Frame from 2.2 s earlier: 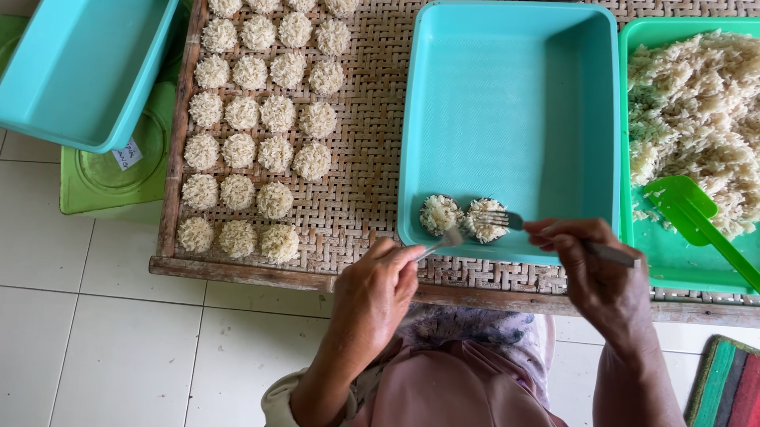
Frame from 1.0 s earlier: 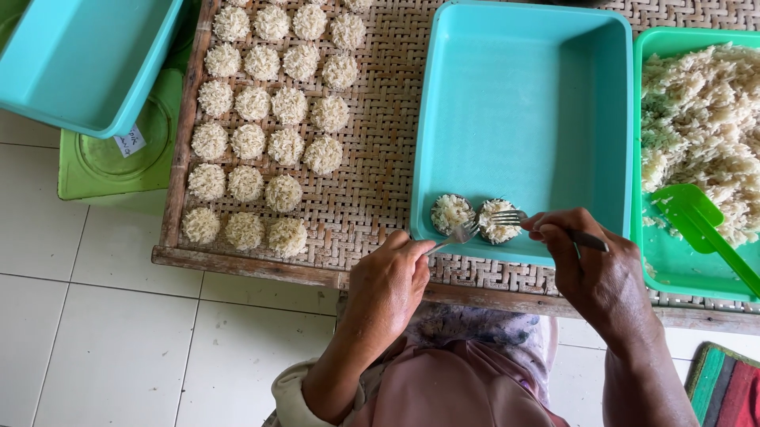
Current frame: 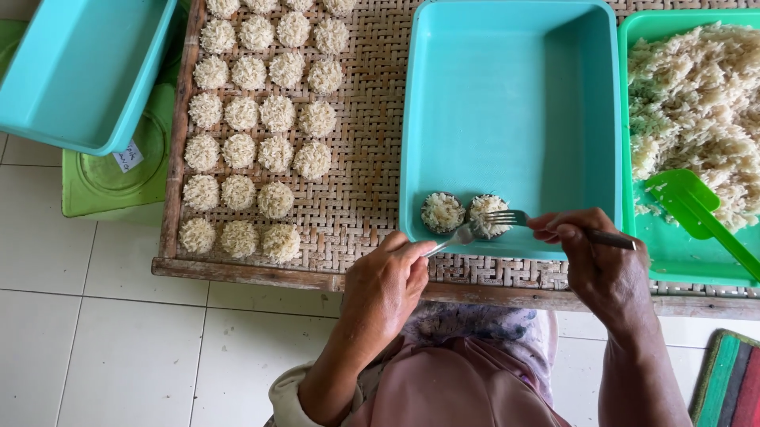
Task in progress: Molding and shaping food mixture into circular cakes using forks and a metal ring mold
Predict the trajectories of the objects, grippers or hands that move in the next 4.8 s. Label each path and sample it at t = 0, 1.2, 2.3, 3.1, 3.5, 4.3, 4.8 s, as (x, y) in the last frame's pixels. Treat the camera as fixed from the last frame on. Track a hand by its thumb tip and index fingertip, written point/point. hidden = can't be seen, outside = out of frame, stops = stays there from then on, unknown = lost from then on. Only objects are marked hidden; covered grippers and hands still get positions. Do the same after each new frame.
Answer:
silver metal fork: (441, 247) (441, 237) (410, 235) (451, 239) (419, 236) (415, 235) (421, 238)
long metal fork: (556, 228) (562, 228) (562, 223) (569, 222) (575, 211) (532, 207) (542, 230)
left hand: (421, 262)/(428, 246) (422, 254)/(429, 238) (389, 258)/(394, 235) (432, 258)/(435, 238) (400, 256)/(406, 234) (394, 256)/(400, 237) (400, 258)/(406, 242)
right hand: (557, 227)/(554, 226) (565, 229)/(565, 233) (562, 227)/(558, 225) (574, 216)/(569, 218) (581, 194)/(572, 199) (535, 195)/(532, 197) (540, 229)/(534, 233)

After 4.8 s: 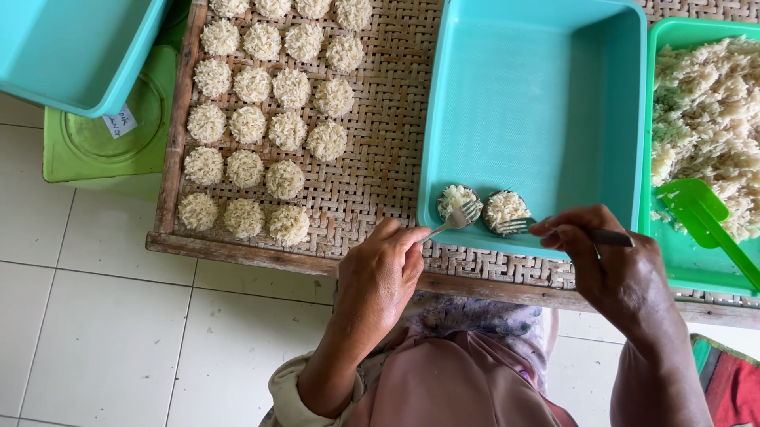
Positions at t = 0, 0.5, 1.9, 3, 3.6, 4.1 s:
silver metal fork: (437, 230) (454, 229) (413, 231) (414, 234) (420, 235) (410, 218)
long metal fork: (560, 230) (565, 223) (534, 204) (542, 212) (535, 220) (524, 206)
left hand: (414, 249)/(421, 232) (432, 247)/(441, 229) (392, 249)/(396, 230) (396, 252)/(401, 233) (403, 252)/(408, 234) (393, 238)/(397, 219)
right hand: (559, 229)/(552, 233) (563, 226)/(555, 222) (533, 204)/(530, 195) (548, 212)/(546, 205) (540, 221)/(537, 214) (524, 203)/(523, 200)

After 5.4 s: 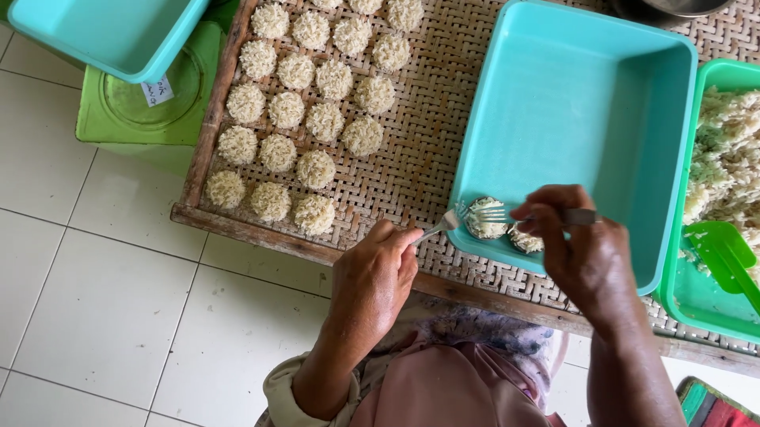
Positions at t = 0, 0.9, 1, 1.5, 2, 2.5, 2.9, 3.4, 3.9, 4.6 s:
silver metal fork: (429, 234) (448, 232) (452, 232) (448, 229) (446, 236) (443, 238) (434, 236) (441, 244) (429, 238) (438, 234)
long metal fork: (534, 216) (570, 229) (557, 227) (558, 219) (572, 225) (544, 232) (542, 239) (543, 210) (521, 213) (552, 207)
left hand: (409, 251)/(416, 233) (428, 251)/(436, 233) (430, 251)/(438, 233) (428, 248)/(435, 229) (424, 253)/(432, 236) (424, 253)/(430, 237) (413, 253)/(419, 236) (422, 260)/(428, 244) (409, 256)/(414, 238) (420, 251)/(426, 233)
right hand: (533, 205)/(535, 200) (567, 227)/(570, 218) (556, 226)/(556, 219) (552, 214)/(551, 212) (570, 228)/(571, 219) (541, 235)/(540, 226) (542, 242)/(538, 232) (544, 196)/(544, 195) (519, 204)/(517, 208) (553, 202)/(553, 200)

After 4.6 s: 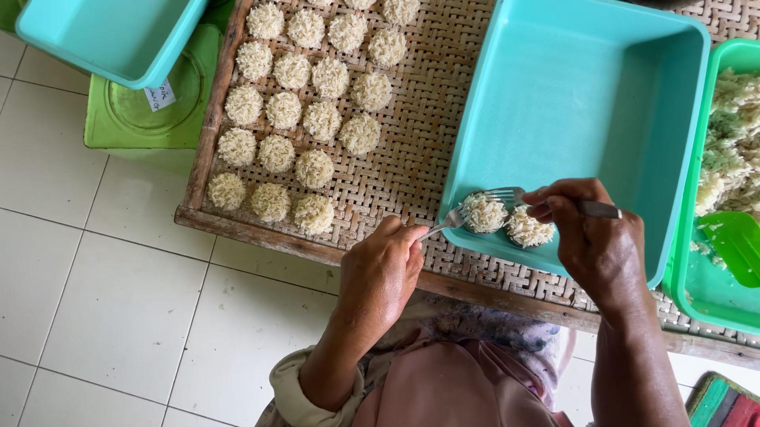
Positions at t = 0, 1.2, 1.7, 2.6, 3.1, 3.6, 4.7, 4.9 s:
silver metal fork: (433, 230) (452, 231) (450, 231) (438, 226) (435, 231) (488, 240) (437, 234) (437, 224)
long metal fork: (550, 200) outside outside (560, 220) (578, 225) (603, 241) (554, 216) (540, 216)
left hand: (415, 247)/(421, 229) (428, 253)/(435, 231) (425, 255)/(433, 233) (414, 244)/(420, 224) (413, 249)/(421, 231) (465, 256)/(472, 237) (416, 251)/(424, 233) (417, 243)/(426, 223)
right hand: (551, 195)/(551, 193) outside outside (565, 219)/(562, 210) (584, 221)/(579, 214) (605, 238)/(609, 231) (551, 214)/(551, 207) (540, 218)/(536, 209)

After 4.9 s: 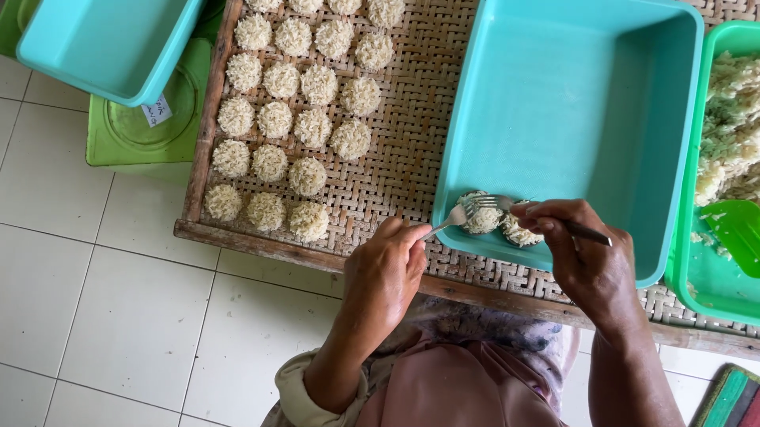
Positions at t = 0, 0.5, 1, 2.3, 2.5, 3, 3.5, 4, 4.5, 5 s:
silver metal fork: (437, 229) (428, 235) (429, 234) (447, 242) (446, 241) (446, 228) (453, 225) (419, 241) (424, 241) (427, 234)
long metal fork: (541, 217) (543, 211) (544, 221) (545, 238) (565, 230) (565, 222) (569, 229) (551, 232) (520, 233) (554, 218)
left hand: (418, 248)/(426, 228) (407, 255)/(413, 236) (410, 253)/(416, 235) (424, 259)/(432, 243) (425, 259)/(432, 243) (427, 244)/(432, 227) (433, 243)/(442, 229) (401, 258)/(406, 241) (406, 258)/(411, 240) (409, 250)/(413, 235)
right hand: (542, 219)/(537, 210) (541, 212)/(539, 205) (541, 223)/(540, 213) (548, 245)/(546, 235) (561, 236)/(560, 226) (561, 227)/(558, 219) (564, 233)/(566, 226) (551, 235)/(552, 225) (516, 234)/(517, 225) (547, 218)/(550, 212)

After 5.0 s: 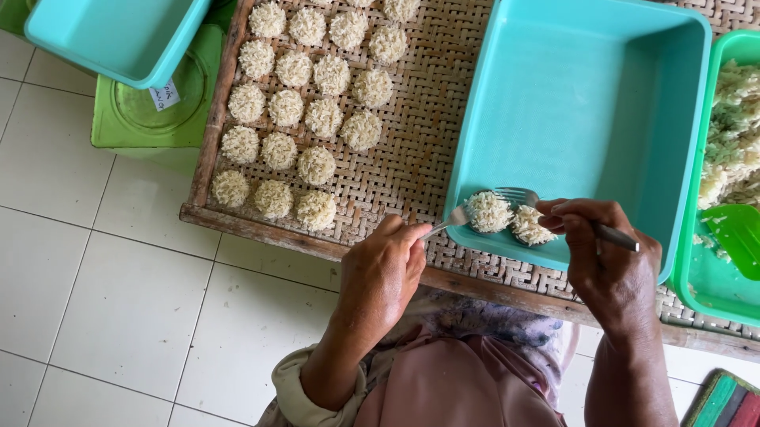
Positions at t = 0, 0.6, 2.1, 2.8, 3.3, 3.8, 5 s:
silver metal fork: (438, 228) (451, 213) (546, 216) (444, 208) (478, 213) (513, 234) (482, 185)
long metal fork: (565, 215) (608, 203) (557, 247) (598, 206) (619, 208) (650, 255) (462, 227)
left hand: (420, 244)/(424, 229) (433, 235)/(441, 213) (518, 229)/(525, 221) (423, 223)/(428, 207) (456, 228)/(460, 213) (493, 247)/(499, 232) (452, 213)/(470, 204)
right hand: (558, 215)/(561, 209) (602, 242)/(598, 237) (565, 283)/(570, 278) (604, 213)/(616, 198) (637, 216)/(650, 199) (661, 259)/(673, 246) (548, 237)/(546, 206)

